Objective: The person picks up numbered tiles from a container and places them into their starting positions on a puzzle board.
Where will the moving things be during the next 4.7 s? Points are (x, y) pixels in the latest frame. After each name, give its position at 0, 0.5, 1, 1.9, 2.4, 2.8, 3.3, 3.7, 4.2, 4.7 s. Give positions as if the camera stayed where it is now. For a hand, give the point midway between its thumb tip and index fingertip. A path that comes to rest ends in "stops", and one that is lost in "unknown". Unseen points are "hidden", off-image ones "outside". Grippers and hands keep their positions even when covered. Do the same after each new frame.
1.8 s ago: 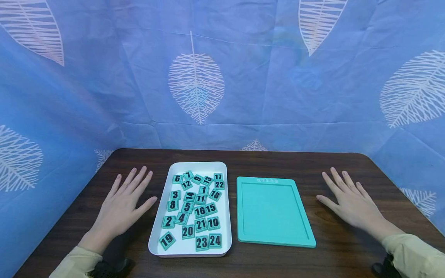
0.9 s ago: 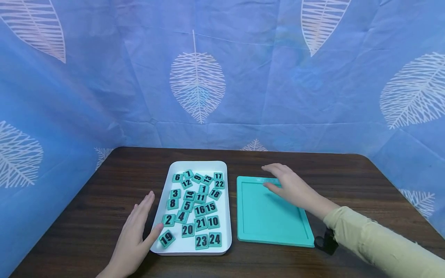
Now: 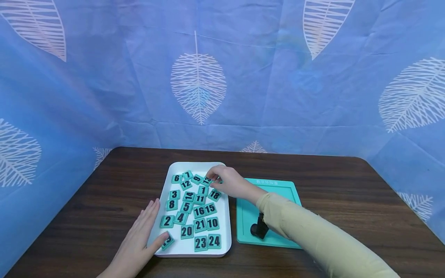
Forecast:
teal number 1 tile: (203, 191) (203, 191) (203, 190) (204, 189) (215, 177) (239, 178) (251, 190) (251, 188) (247, 187) (246, 187)
right hand: (213, 182) (208, 188) (207, 191) (208, 190) (219, 179) (244, 179) (257, 190) (257, 189) (253, 188) (252, 188)

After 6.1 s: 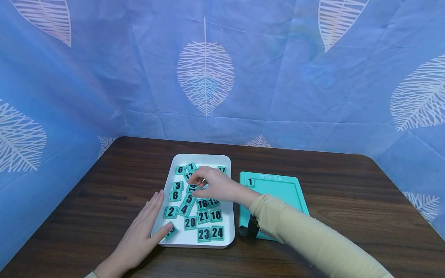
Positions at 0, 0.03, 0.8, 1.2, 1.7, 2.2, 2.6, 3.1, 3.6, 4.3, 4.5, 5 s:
teal number 2 tile: (171, 212) (171, 212) (171, 212) (171, 212) (171, 212) (172, 213) (178, 205) (216, 181) (248, 178) (262, 182) stops
right hand: (196, 189) (194, 190) (178, 211) (175, 213) (175, 213) (176, 214) (183, 206) (221, 182) (253, 179) (268, 183) stops

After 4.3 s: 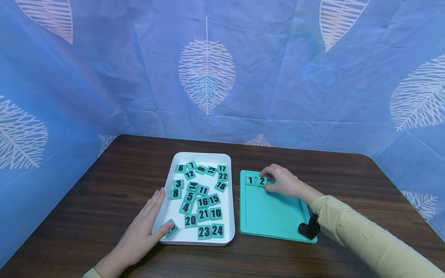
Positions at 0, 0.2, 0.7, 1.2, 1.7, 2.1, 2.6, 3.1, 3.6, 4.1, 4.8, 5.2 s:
teal number 3 tile: (178, 184) (178, 184) (178, 184) (178, 184) (178, 184) (178, 184) (178, 184) (178, 184) (178, 184) (178, 183) (178, 183) (182, 166)
right hand: (268, 181) (268, 182) (266, 181) (265, 182) (257, 174) (237, 168) (204, 165) (180, 176) (180, 180) (182, 182) (182, 182) (189, 167)

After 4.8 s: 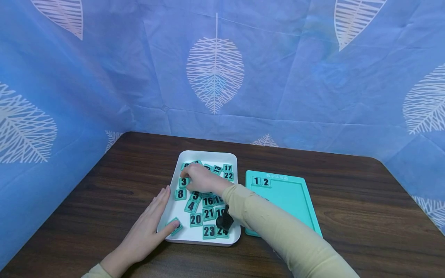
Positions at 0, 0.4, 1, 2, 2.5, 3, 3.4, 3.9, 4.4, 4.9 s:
teal number 3 tile: (184, 181) (189, 166) (231, 160) (270, 173) (277, 181) stops
right hand: (188, 181) (196, 167) (236, 160) (275, 174) (282, 180) (283, 183) (282, 183) (281, 183) (263, 173) (238, 176)

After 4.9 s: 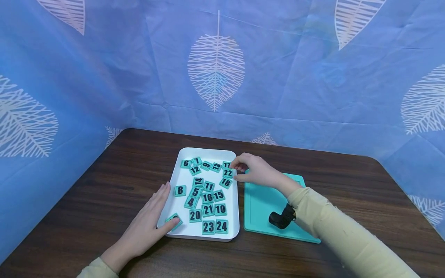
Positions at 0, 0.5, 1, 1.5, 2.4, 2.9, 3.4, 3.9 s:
teal number 4 tile: (191, 202) (191, 202) (191, 202) (191, 202) (194, 204) (196, 199) (212, 185) (244, 177)
right hand: (238, 173) (209, 183) (197, 199) (193, 203) (195, 206) (197, 202) (214, 187) (246, 177)

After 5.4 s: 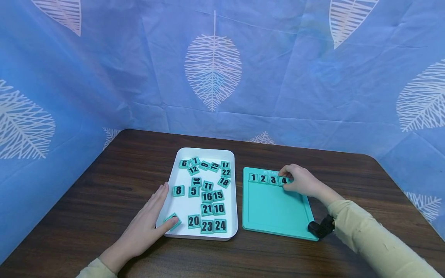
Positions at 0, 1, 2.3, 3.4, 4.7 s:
right hand: (286, 181) (286, 181) (226, 179) (198, 192) (199, 192)

